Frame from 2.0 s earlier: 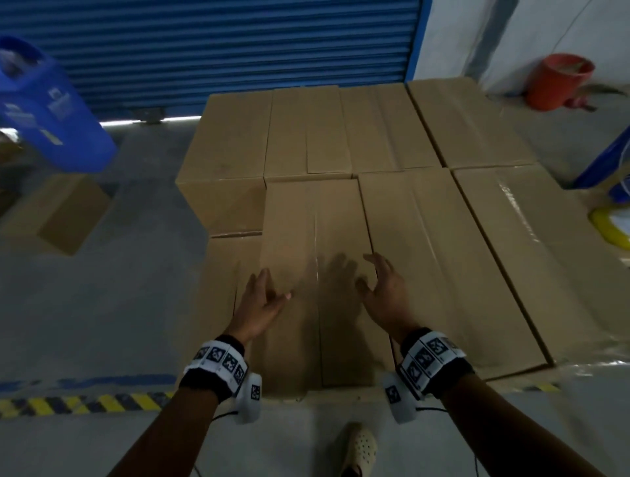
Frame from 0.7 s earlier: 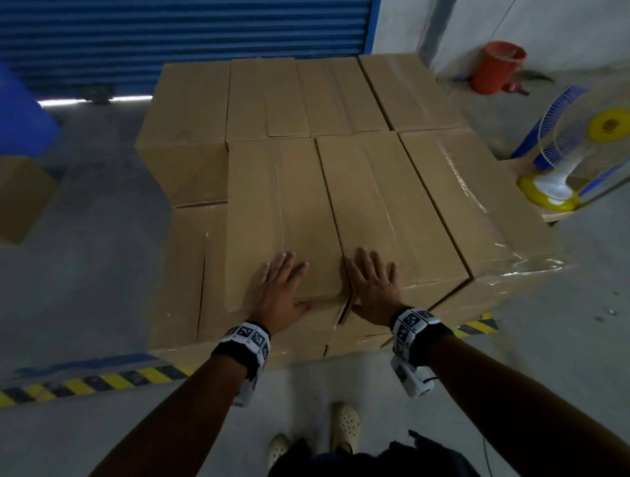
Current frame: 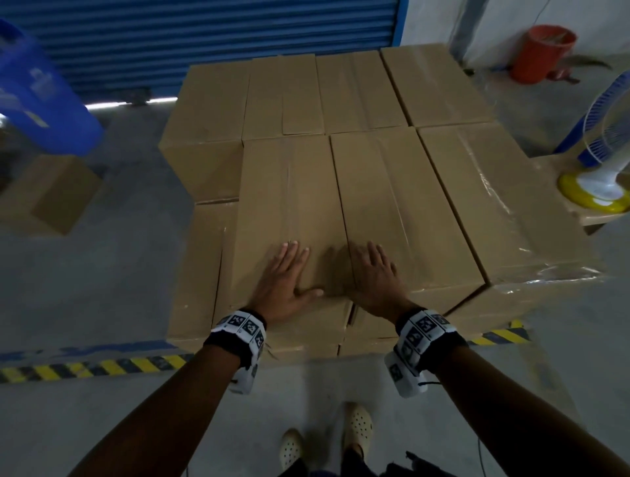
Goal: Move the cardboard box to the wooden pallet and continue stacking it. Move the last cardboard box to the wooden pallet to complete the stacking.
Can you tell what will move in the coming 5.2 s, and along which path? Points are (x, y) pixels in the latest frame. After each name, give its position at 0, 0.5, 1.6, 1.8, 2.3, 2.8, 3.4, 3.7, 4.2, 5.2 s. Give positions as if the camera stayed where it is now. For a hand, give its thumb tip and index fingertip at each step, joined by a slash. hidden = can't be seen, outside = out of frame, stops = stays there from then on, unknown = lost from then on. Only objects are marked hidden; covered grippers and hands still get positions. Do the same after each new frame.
taped brown cardboard box: (49, 195) (49, 195) (49, 195) (49, 195) (49, 195) (49, 195) (49, 195) (49, 195) (52, 194) outside
taped brown cardboard box: (292, 221) (274, 212) stops
left hand: (323, 291)/(306, 248) (175, 249)/(153, 215) outside outside outside outside outside outside (24, 175)/(34, 189) outside
right hand: (340, 288)/(355, 243) (225, 256)/(255, 210) outside outside outside outside outside (21, 160)/(36, 165) (49, 183)/(58, 189) outside

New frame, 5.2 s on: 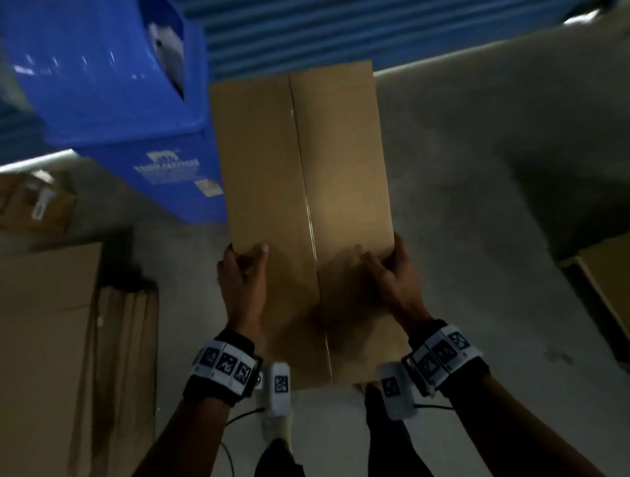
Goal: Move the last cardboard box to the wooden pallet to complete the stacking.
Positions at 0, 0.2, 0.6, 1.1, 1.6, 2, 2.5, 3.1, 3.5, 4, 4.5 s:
taped brown cardboard box: (309, 221) (319, 218) (467, 293) hidden hidden hidden hidden hidden outside outside outside
left hand: (263, 247)/(233, 242) (253, 249)/(232, 234) (336, 328)/(321, 269) unknown
right hand: (361, 248)/(378, 230) (378, 273)/(414, 244) (553, 470)/outside unknown

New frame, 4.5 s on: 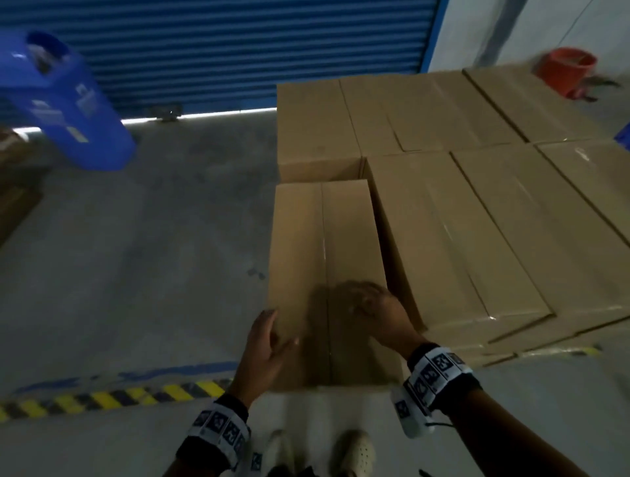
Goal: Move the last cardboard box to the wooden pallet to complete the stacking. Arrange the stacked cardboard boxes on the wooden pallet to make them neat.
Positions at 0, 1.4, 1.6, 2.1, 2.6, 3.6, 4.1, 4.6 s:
taped brown cardboard box: (327, 280) (338, 252) (334, 251) (339, 256) (348, 283) (339, 296) (348, 272) (349, 244)
left hand: (298, 334)/(277, 305) (341, 333)/(310, 289) (311, 298)/(275, 284) (254, 371)/(253, 369) (287, 379)/(285, 373) (310, 369)/(307, 366) (302, 372)/(289, 356) (343, 308)/(337, 287)
right hand: (353, 308)/(348, 295) (422, 331)/(414, 288) (394, 343)/(385, 285) (287, 343)/(267, 307) (293, 350)/(280, 341) (316, 343)/(303, 340) (317, 356)/(305, 354) (398, 396)/(393, 383)

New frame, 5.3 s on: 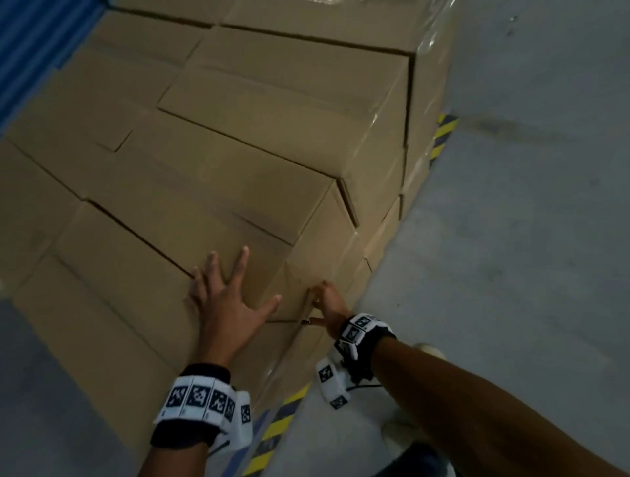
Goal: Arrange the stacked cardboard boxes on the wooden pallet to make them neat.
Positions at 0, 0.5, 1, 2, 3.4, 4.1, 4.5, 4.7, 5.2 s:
taped brown cardboard box: (222, 207) (217, 207) (210, 200) (175, 189) stops
left hand: (278, 297)/(242, 247) (317, 235)/(314, 189) (328, 203)/(318, 160) (365, 150)/(357, 102) (436, 41)/(422, 8) (433, 28)/(413, 6) outside outside outside
right hand: (312, 291)/(310, 284) (341, 266)/(323, 273) (360, 243)/(348, 242) (383, 187)/(364, 198) (435, 86)/(416, 101) (440, 60)/(422, 82) outside outside outside

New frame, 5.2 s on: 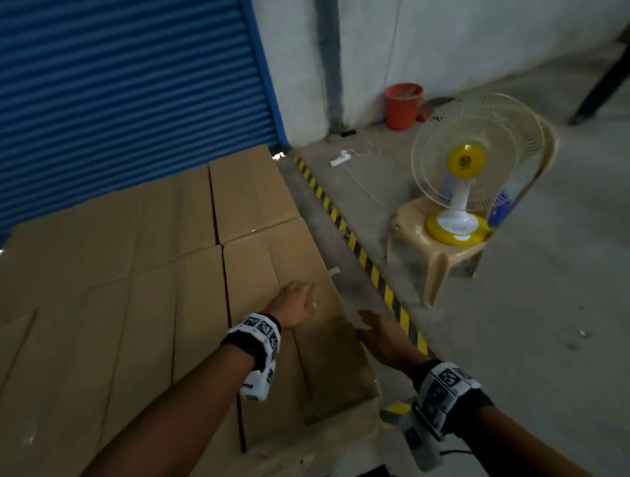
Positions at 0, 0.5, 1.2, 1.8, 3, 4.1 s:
left hand: (315, 303)/(310, 280) (276, 239)/(263, 235) (228, 239)/(221, 240) (217, 241)/(220, 243) (219, 197)/(205, 204) (223, 168)/(212, 180)
right hand: (354, 327)/(360, 313) (349, 245)/(348, 245) (293, 218)/(295, 222) (288, 208)/(290, 202) (220, 162)/(215, 162) (206, 166)/(204, 175)

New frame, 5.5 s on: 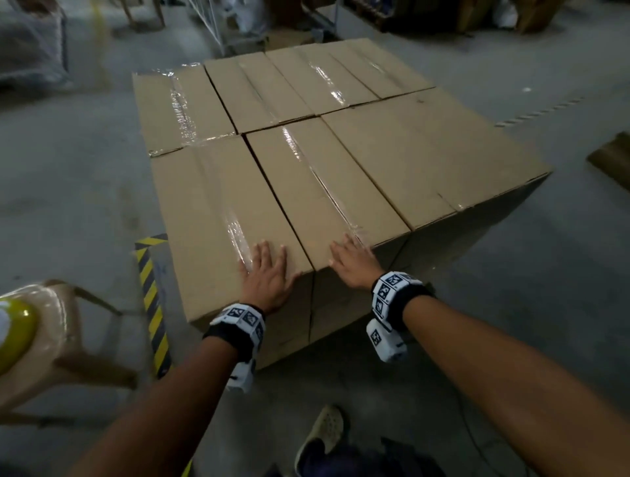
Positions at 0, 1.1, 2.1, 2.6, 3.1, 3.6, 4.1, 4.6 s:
left hand: (298, 269)/(283, 244) (399, 235)/(374, 209) (456, 190)/(431, 174) (481, 212)/(458, 176) (505, 134)/(466, 129) (462, 90)/(438, 92) (440, 87)/(427, 94) (430, 94)/(419, 104)
right hand: (330, 259)/(332, 241) (414, 211)/(409, 197) (481, 176)/(471, 168) (503, 191)/(483, 171) (519, 128)/(502, 115) (491, 66)/(473, 56) (441, 69)/(420, 65) (420, 83)/(402, 89)

